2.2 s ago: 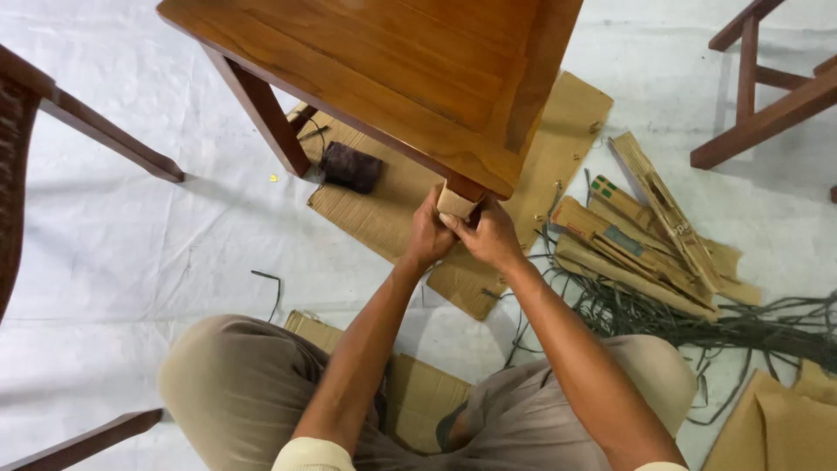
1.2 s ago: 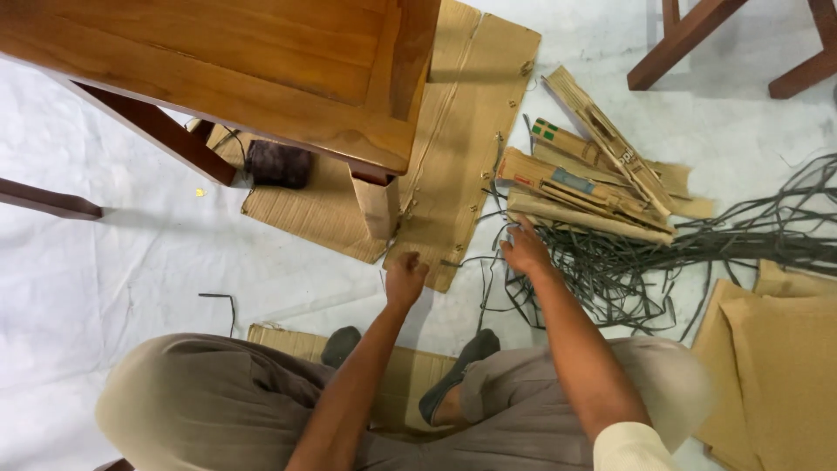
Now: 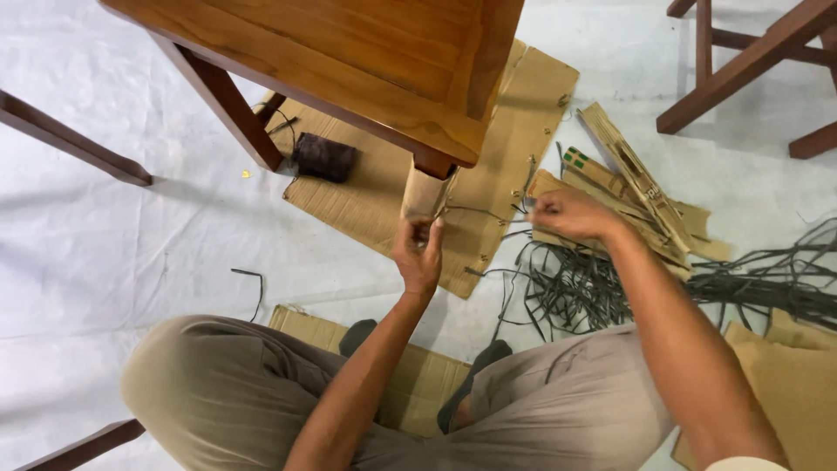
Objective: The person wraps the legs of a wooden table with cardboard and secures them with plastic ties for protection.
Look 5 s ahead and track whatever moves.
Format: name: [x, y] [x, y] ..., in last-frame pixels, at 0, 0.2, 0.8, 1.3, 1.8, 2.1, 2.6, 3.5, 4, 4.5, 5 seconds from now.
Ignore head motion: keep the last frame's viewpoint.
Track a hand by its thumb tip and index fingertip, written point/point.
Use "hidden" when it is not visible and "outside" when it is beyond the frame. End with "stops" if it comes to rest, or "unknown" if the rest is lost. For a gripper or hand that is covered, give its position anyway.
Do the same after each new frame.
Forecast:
dark plastic tie: [484, 212] [514, 194] [476, 175] [454, 188] [447, 183] [395, 164] [399, 194] [419, 189] stops
folded cardboard sleeve: [424, 195] [417, 192] [410, 189] [411, 184] [404, 191] [399, 193] [405, 183] [392, 175] stops
left hand: [439, 221]/[431, 222] [441, 206]/[384, 174] [443, 189]/[416, 161] [447, 195]/[421, 153] [405, 196]/[416, 151] [398, 163]/[406, 164] [403, 191]/[401, 188] [417, 202]/[413, 195] [432, 221]/[432, 211] [418, 207]/[413, 202] [415, 205]/[412, 207]
right hand: [530, 221]/[540, 223] [532, 183]/[538, 193] [473, 168]/[468, 168] [423, 201]/[424, 179] [415, 193]/[419, 174] [414, 193]/[416, 175] [420, 190]/[422, 176] [439, 187]/[436, 181] [428, 190]/[426, 193] stops

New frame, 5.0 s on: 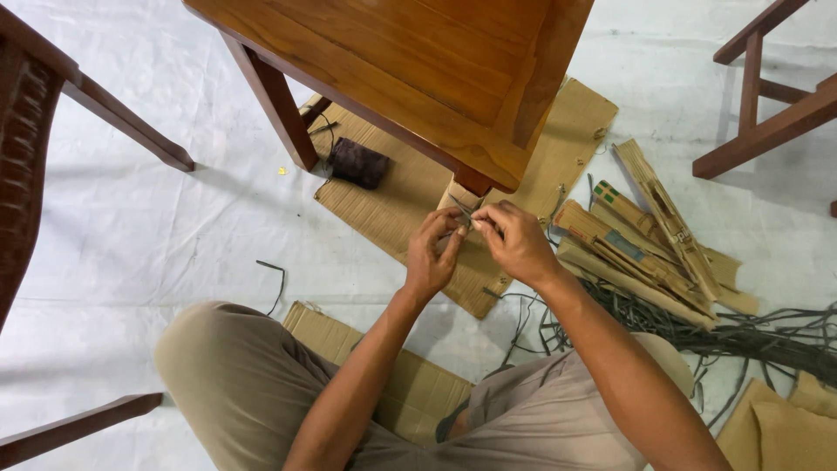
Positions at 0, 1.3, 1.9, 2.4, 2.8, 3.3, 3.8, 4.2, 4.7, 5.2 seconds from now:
left hand: [462, 229]/[459, 230] [458, 222]/[460, 212] [463, 232]/[461, 226] [450, 225]/[447, 226] [461, 235]/[465, 228] [469, 226]/[465, 224] [469, 216]/[466, 220] [466, 209]/[461, 211] [466, 210]/[466, 216] [459, 214]/[459, 209]
right hand: [477, 223]/[477, 216] [469, 223]/[469, 216] [489, 207]/[490, 207] [498, 190]/[490, 176] [492, 218]/[487, 221] [478, 225]/[476, 217] [482, 230]/[481, 223] [479, 225]/[469, 226] [480, 220]/[478, 219] [472, 229]/[468, 222]

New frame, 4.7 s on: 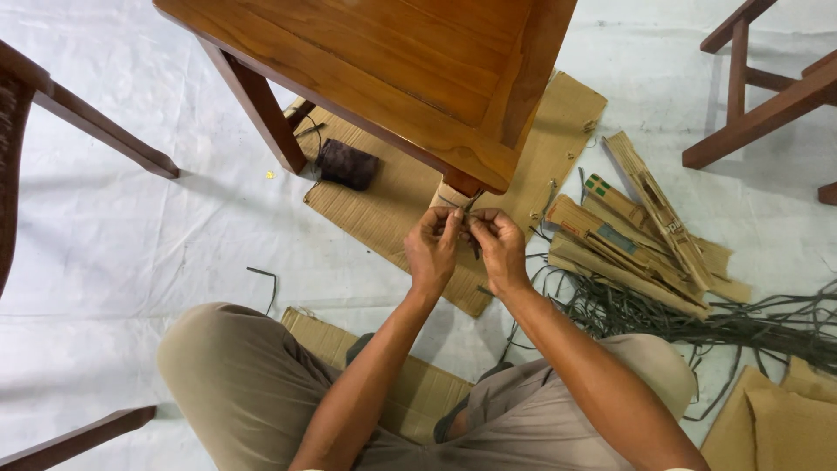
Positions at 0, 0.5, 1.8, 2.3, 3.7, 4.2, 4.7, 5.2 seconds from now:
dark plastic tie: hidden hidden hidden hidden [540, 283] [536, 282] [529, 279] [515, 265]
left hand: [457, 210]/[457, 216] [451, 214]/[450, 208] [456, 205]/[455, 205] [469, 216]/[459, 225] [516, 294]/[510, 290] [512, 290]/[505, 287] [515, 283]/[508, 280] [520, 266]/[521, 272]
right hand: [472, 219]/[470, 218] [464, 228]/[460, 222] [475, 240]/[478, 239] [476, 267]/[478, 263] [540, 295]/[536, 290] [518, 321]/[533, 322] [552, 279]/[543, 286] [540, 244]/[527, 237]

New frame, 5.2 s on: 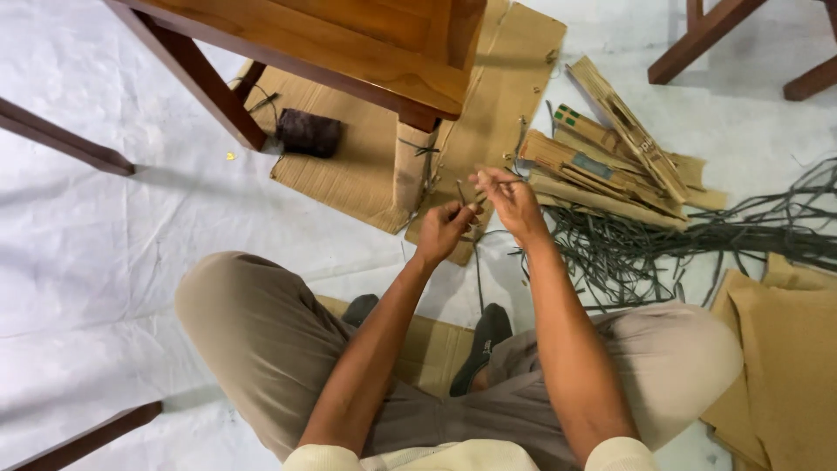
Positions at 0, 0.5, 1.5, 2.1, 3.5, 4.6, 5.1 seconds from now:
dark plastic tie: [472, 209] [419, 194] [398, 168] [400, 190] [396, 184] [396, 183] [394, 177]
left hand: [474, 207]/[477, 214] [365, 202]/[375, 201] [361, 169]/[359, 169] [395, 194]/[399, 199] [403, 200]/[397, 196] [384, 182]/[391, 187] [387, 189]/[388, 178]
right hand: [485, 178]/[474, 176] [461, 185]/[461, 189] [425, 152]/[428, 162] [409, 198]/[411, 201] [393, 191]/[399, 188] [396, 185]/[397, 180] [400, 192]/[398, 184]

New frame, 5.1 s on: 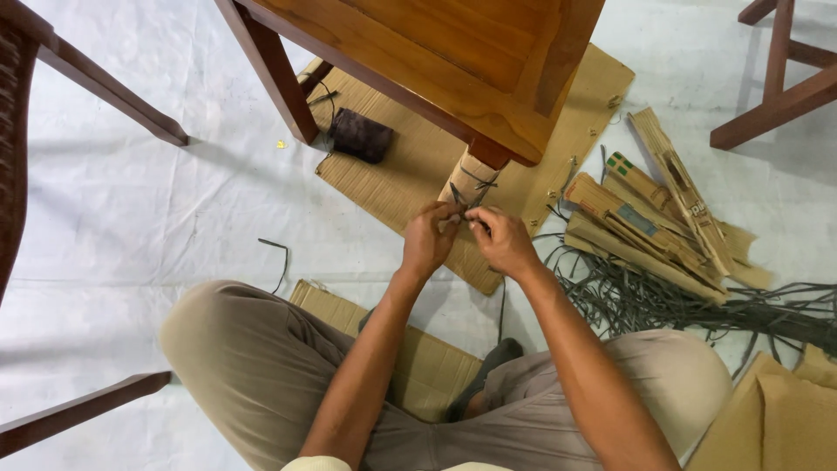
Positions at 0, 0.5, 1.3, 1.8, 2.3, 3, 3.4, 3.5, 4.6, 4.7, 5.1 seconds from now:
left hand: [457, 217]/[460, 206] [451, 219]/[447, 218] [453, 227]/[463, 219] [444, 200]/[450, 208] [465, 210]/[459, 207] [468, 218]/[462, 212] [463, 213]/[462, 209] [463, 212]/[461, 209] [468, 218]/[465, 220] [477, 233]/[474, 233] [492, 281]/[489, 279]
right hand: [472, 224]/[469, 215] [497, 202]/[500, 201] [477, 217]/[471, 210] [475, 218]/[471, 209] [476, 218]/[471, 215] [475, 221]/[471, 211] [473, 223]/[470, 214] [475, 222]/[473, 215] [473, 246]/[472, 238] [475, 252]/[477, 249] [522, 284]/[522, 281]

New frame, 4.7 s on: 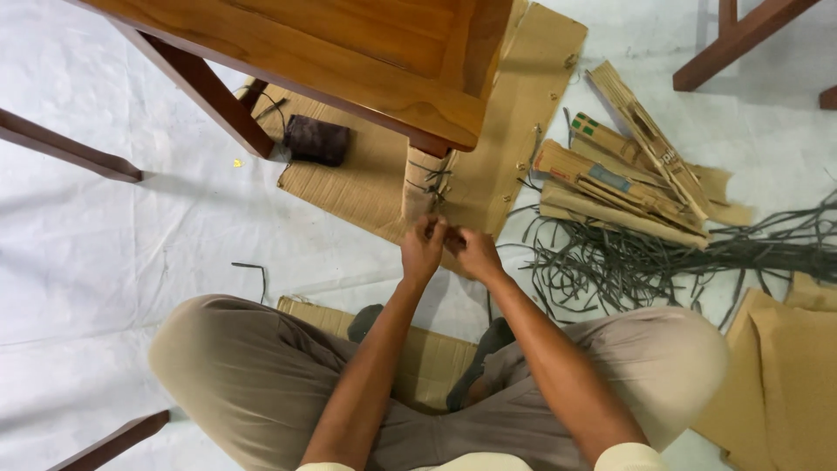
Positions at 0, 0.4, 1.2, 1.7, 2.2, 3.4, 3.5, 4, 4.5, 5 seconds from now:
dark plastic tie: hidden [511, 242] [507, 233] [479, 231] [451, 193] [419, 197] [417, 200] [417, 202] [420, 204] [411, 203]
left hand: [443, 220]/[440, 220] [469, 265]/[466, 263] [481, 260]/[482, 256] [468, 225]/[471, 232] [378, 184]/[381, 187] [397, 206]/[398, 211] [400, 207]/[401, 211] [414, 205]/[418, 211] [421, 206]/[425, 213] [424, 214]/[428, 209]
right hand: [446, 239]/[448, 235] [501, 264]/[502, 260] [518, 242]/[516, 243] [488, 235]/[487, 238] [513, 174]/[508, 187] [446, 197]/[446, 196] [440, 202]/[442, 207] [424, 209]/[425, 210] [425, 219]/[423, 221] [413, 206]/[420, 202]

